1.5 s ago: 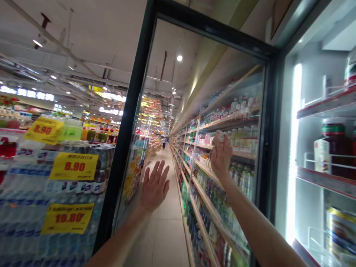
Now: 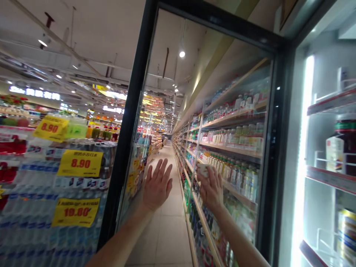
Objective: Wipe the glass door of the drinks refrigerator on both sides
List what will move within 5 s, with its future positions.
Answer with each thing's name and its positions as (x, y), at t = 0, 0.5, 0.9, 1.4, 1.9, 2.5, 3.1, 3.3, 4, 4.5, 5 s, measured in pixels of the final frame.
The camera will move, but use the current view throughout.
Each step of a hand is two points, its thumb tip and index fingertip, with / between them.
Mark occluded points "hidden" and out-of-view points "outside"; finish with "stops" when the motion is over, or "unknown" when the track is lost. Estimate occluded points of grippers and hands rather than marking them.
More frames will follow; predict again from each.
crumpled off-white cloth: (204, 172) (228, 169) (218, 169) (216, 170) (246, 173) (219, 162) (241, 145) (228, 141) (225, 134) (236, 131) (225, 133)
right hand: (209, 181)/(205, 170) (221, 181)/(222, 169) (215, 181)/(214, 169) (210, 182)/(208, 170) (231, 181)/(236, 169) (220, 173)/(218, 162) (231, 157)/(232, 146) (222, 154)/(221, 143) (216, 147)/(214, 135) (225, 143)/(227, 131) unknown

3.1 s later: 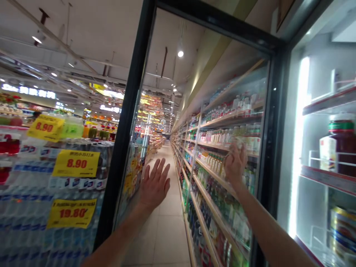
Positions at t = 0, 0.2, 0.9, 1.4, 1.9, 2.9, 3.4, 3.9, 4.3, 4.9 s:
crumpled off-white cloth: (238, 145) (225, 141) (222, 134) (233, 131) (222, 134) (202, 138) (189, 130) (195, 113) (148, 129) (200, 140)
left hand: (168, 178)/(170, 164) (168, 178)/(170, 164) (168, 178)/(170, 164) (168, 178)/(170, 165) (169, 179)/(171, 166) (167, 179)/(170, 166) (167, 179)/(170, 166) (162, 183)/(170, 171) (136, 169)/(132, 153) (152, 168)/(152, 154)
right hand: (228, 157)/(229, 146) (220, 154)/(219, 143) (214, 147)/(212, 136) (222, 143)/(224, 131) unknown

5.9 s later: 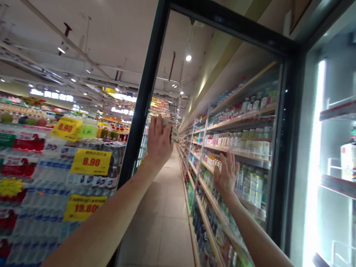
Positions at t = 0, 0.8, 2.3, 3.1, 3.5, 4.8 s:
crumpled off-white cloth: (167, 130) (188, 144) (197, 167) (192, 177) (186, 172) (177, 154)
left hand: (173, 140)/(176, 128) (196, 150)/(192, 142) (195, 160)/(202, 151) (188, 170)/(198, 161) (183, 165)/(192, 155) (178, 164)/(185, 152)

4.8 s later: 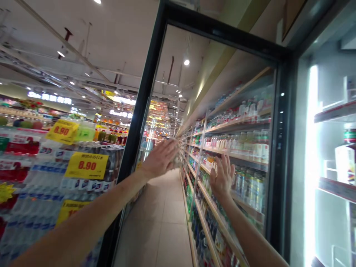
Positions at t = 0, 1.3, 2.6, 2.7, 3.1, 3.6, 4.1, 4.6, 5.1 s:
crumpled off-white cloth: (174, 156) (171, 161) (194, 182) (192, 169) (170, 149) (167, 175) (173, 194) (164, 162) (177, 187)
left hand: (175, 166)/(182, 154) (172, 170)/(177, 157) (195, 177)/(203, 166) (194, 172)/(200, 160) (174, 161)/(179, 147) (164, 179)/(172, 166) (173, 193)/(181, 179) (166, 174)/(170, 159) (174, 184)/(180, 169)

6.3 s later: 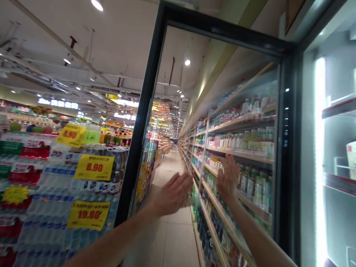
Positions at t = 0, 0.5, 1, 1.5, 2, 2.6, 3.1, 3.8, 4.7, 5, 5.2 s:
crumpled off-white cloth: (186, 195) (187, 196) (188, 180) (193, 181) (177, 177) (208, 159) (215, 152) (244, 166) (190, 194) (220, 202) (198, 209)
left hand: (185, 193)/(191, 179) (187, 197)/(194, 182) (188, 190)/(193, 175) (189, 181)/(197, 167) (168, 179)/(170, 162) (171, 171)/(172, 157) (171, 171)/(172, 157) (170, 171)/(172, 158) (175, 192)/(177, 178) (175, 192)/(177, 178) (172, 201)/(173, 186)
right hand: (220, 169)/(218, 159) (220, 170)/(219, 159) (220, 170)/(219, 159) (217, 170)/(217, 159) (174, 184)/(179, 168) (205, 168)/(202, 157) (211, 162)/(211, 151) (236, 177)/(234, 166) (197, 204)/(189, 195) (216, 213)/(216, 199) (201, 223)/(195, 210)

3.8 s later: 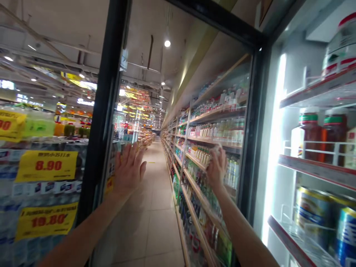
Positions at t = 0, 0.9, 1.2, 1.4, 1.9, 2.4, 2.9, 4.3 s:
crumpled off-white cloth: (218, 153) (167, 183) (196, 188) (176, 197) (190, 197) (158, 199) (133, 226) (195, 168)
left hand: (145, 163)/(145, 148) (150, 184)/(152, 170) (151, 184)/(153, 169) (148, 193)/(148, 177) (144, 207)/(143, 193) (139, 206)/(141, 191) (100, 225)/(100, 205) (131, 211)/(129, 198)
right hand: (211, 163)/(210, 153) (174, 192)/(166, 185) (192, 198)/(192, 185) (178, 209)/(172, 198) (190, 205)/(187, 193) (161, 205)/(154, 197) (130, 236)/(119, 236) (186, 190)/(181, 179)

